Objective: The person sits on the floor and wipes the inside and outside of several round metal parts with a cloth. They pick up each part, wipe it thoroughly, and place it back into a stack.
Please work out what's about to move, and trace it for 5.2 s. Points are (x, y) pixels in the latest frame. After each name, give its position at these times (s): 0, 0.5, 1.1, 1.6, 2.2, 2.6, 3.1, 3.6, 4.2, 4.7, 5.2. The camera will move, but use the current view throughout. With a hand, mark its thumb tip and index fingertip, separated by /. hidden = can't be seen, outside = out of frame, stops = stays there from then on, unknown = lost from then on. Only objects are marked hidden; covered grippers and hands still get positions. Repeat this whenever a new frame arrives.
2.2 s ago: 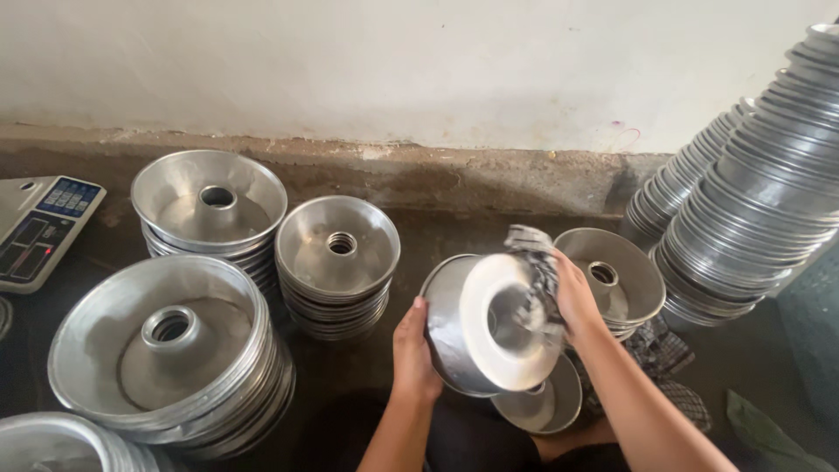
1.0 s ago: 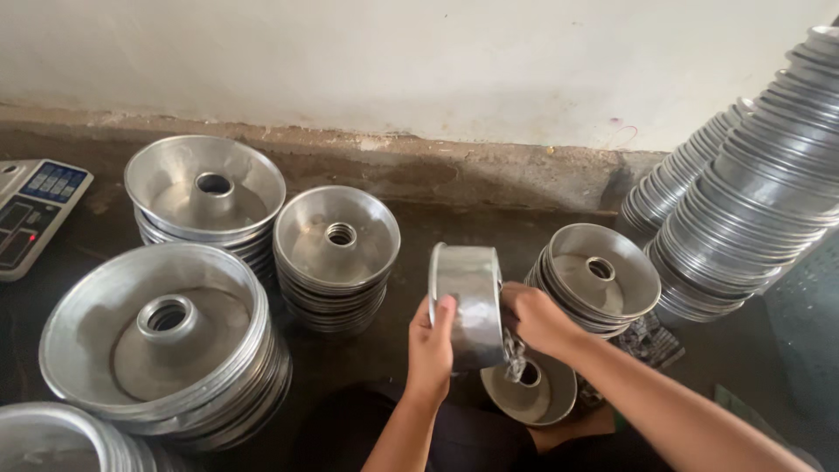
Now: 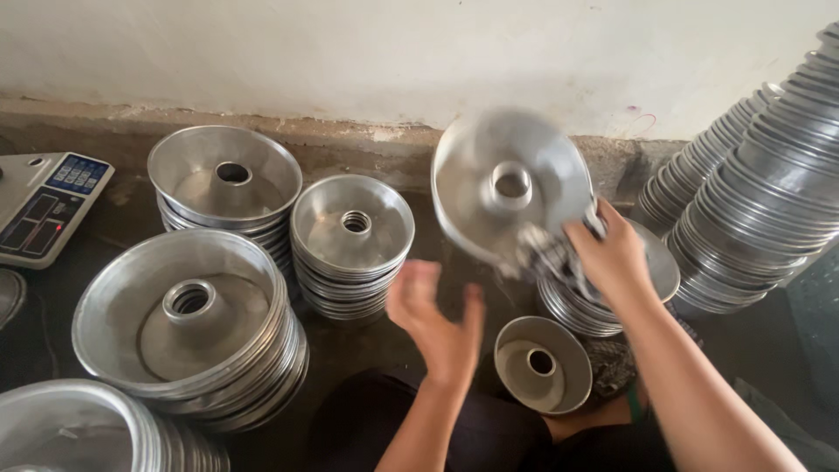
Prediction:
aluminum tube cake pan: (511, 187) (366, 206) (351, 215) stops
aluminum tube cake pan: (652, 266) (652, 266) (652, 266) (656, 253) (660, 254) (666, 255) (680, 255) (737, 225) (744, 254) (738, 256) (735, 255)
checkered cloth: (556, 258) (404, 255) (566, 250) (661, 326) (665, 326) (653, 330) (660, 332) (674, 315) (666, 329) stops
left hand: (475, 295)/(450, 273) (439, 291)/(407, 284) (460, 301)/(451, 283) (565, 266)/(548, 246) (537, 234)/(535, 240) (533, 235)/(533, 237) (545, 227)/(541, 225) (553, 240)/(553, 221) (544, 260)/(546, 234) stops
right hand: (567, 226)/(588, 199) (422, 219)/(437, 209) (609, 216)/(597, 213) (643, 284)/(665, 270) (649, 279)/(667, 280) (635, 284)/(660, 289) (649, 283)/(666, 285) (678, 266)/(697, 251) (664, 305)/(682, 301) stops

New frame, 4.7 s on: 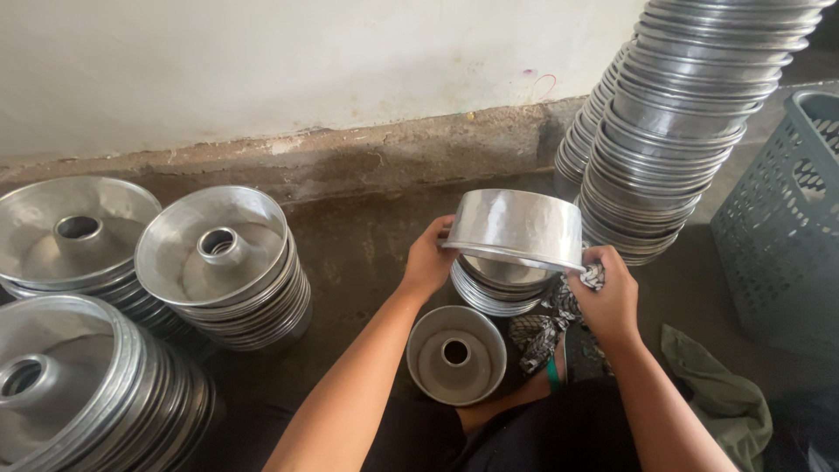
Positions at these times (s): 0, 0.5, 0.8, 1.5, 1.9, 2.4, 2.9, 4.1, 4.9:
aluminum tube cake pan: (516, 231) (518, 231) (528, 226) (416, 284) (395, 287) (402, 301) (413, 313) (404, 312) (431, 295)
checkered cloth: (574, 291) (574, 290) (581, 289) (450, 283) (453, 323) (427, 359) (467, 286) hidden (428, 313)
left hand: (459, 246)/(457, 219) (459, 246)/(457, 220) (460, 249)/(456, 224) (408, 308)/(379, 270) (375, 319)/(356, 273) (384, 320)/(364, 278) (391, 320)/(379, 281) (422, 326)/(384, 281) (405, 313)/(382, 279)
right hand: (569, 269)/(585, 261) (570, 271)/(585, 262) (583, 262)/(599, 257) (481, 264)/(468, 268) (429, 344)/(402, 323) (431, 362)/(420, 344) (449, 315)/(452, 299) (434, 289)/(429, 285) (424, 261)/(416, 279)

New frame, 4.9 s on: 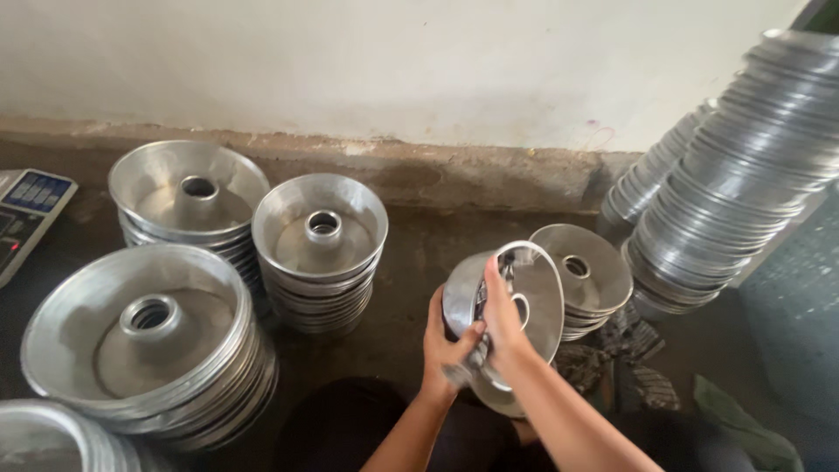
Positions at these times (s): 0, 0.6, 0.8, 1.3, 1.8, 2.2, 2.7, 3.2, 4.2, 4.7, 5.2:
aluminum tube cake pan: (507, 308) (518, 360) (513, 346) (488, 312) (500, 324) (494, 312) (472, 299) (491, 312) (485, 317) (496, 348) (474, 322)
checkered cloth: (480, 328) (515, 297) (514, 287) (452, 401) (522, 333) (495, 347) (464, 362) (474, 354) (455, 404) (551, 352) (491, 322)
left hand: (472, 322)/(448, 287) (473, 322)/(479, 301) (470, 326)/(470, 293) (466, 325)/(438, 277) (480, 325)/(451, 282) (500, 354)/(457, 284) (449, 316)/(422, 277) (448, 320)/(432, 282) (460, 320)/(436, 285) (463, 311)/(463, 322) (475, 323)/(474, 317)
right hand: (485, 278)/(470, 294) (535, 331)/(509, 321) (528, 325)/(493, 305) (466, 331)/(450, 337) (481, 323)/(479, 305) (480, 287)/(476, 284) (472, 341)/(471, 346) (454, 328)/(448, 337) (473, 328)/(453, 341) (517, 331)/(532, 274) (489, 342)/(490, 314)

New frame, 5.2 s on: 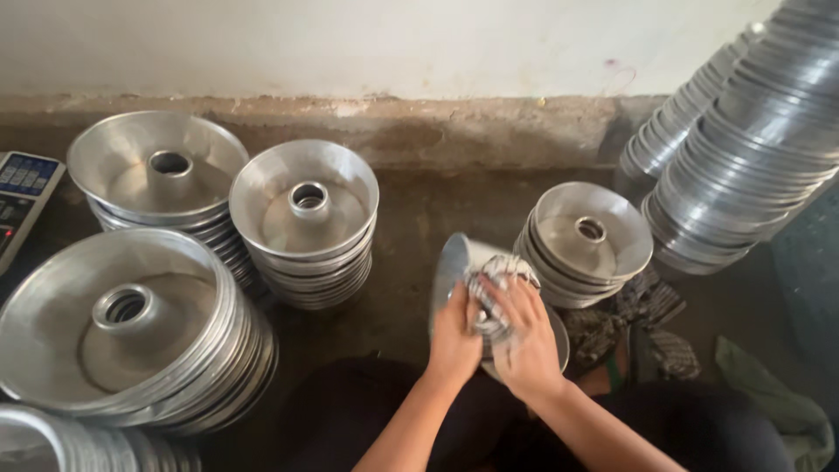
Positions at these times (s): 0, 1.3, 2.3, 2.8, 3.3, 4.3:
aluminum tube cake pan: (481, 291) (455, 280) (502, 296) (489, 281) (321, 157) (302, 196)
checkered cloth: (498, 291) (492, 298) (534, 338) (579, 314) (421, 227) (636, 281)
left hand: (482, 292)/(481, 285) (426, 286)/(433, 277) (495, 294)/(493, 283) (531, 349)/(527, 324) (285, 189)/(221, 161) (517, 228)/(492, 195)
right hand: (496, 313)/(497, 283) (478, 325)/(484, 296) (541, 273)/(519, 273) (555, 282)/(562, 250) (401, 177)/(416, 143) (628, 231)/(642, 231)

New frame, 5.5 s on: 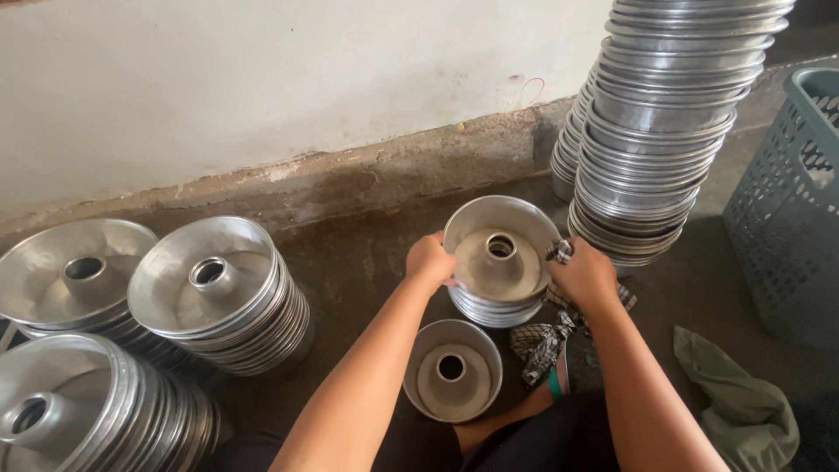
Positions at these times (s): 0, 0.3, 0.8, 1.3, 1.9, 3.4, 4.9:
aluminum tube cake pan: (501, 248) (501, 250) (497, 244) (429, 274) (427, 298) (393, 283) (406, 322)
checkered cloth: (561, 269) (563, 270) (562, 271) (504, 279) (505, 302) (497, 292) (455, 366)
left hand: (452, 257)/(458, 236) (454, 260)/(441, 240) (442, 241)/(433, 222) (389, 311)/(381, 287) (400, 338)/(382, 305) (365, 297)/(360, 280) (401, 326)/(389, 282)
right hand: (549, 261)/(563, 246) (551, 260)/(575, 240) (548, 249)/(562, 248) (487, 284)/(503, 268) (492, 310)/(498, 292) (486, 250)/(502, 251) (456, 373)/(428, 354)

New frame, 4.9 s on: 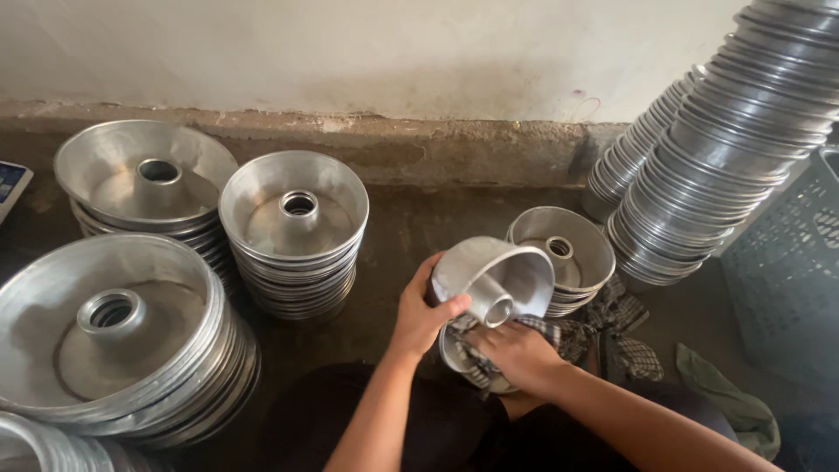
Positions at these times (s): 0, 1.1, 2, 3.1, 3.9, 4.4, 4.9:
aluminum tube cake pan: (492, 291) (481, 262) (495, 268) (485, 258) (471, 286) (456, 274) (474, 289)
checkered cloth: (488, 346) (491, 305) (458, 279) (474, 287) (542, 268) (450, 362) (488, 350)
left hand: (462, 297)/(446, 255) (440, 275)/(414, 243) (463, 286)/(424, 248) (462, 282)/(408, 241) (463, 294)/(432, 251) (441, 276)/(412, 249) (472, 296)/(433, 265)
right hand: (487, 352)/(464, 330) (486, 321)/(468, 302) (465, 330)/(454, 293) (480, 324)/(472, 305) (505, 293)/(487, 267) (438, 339)/(439, 321) (461, 279)/(462, 267)

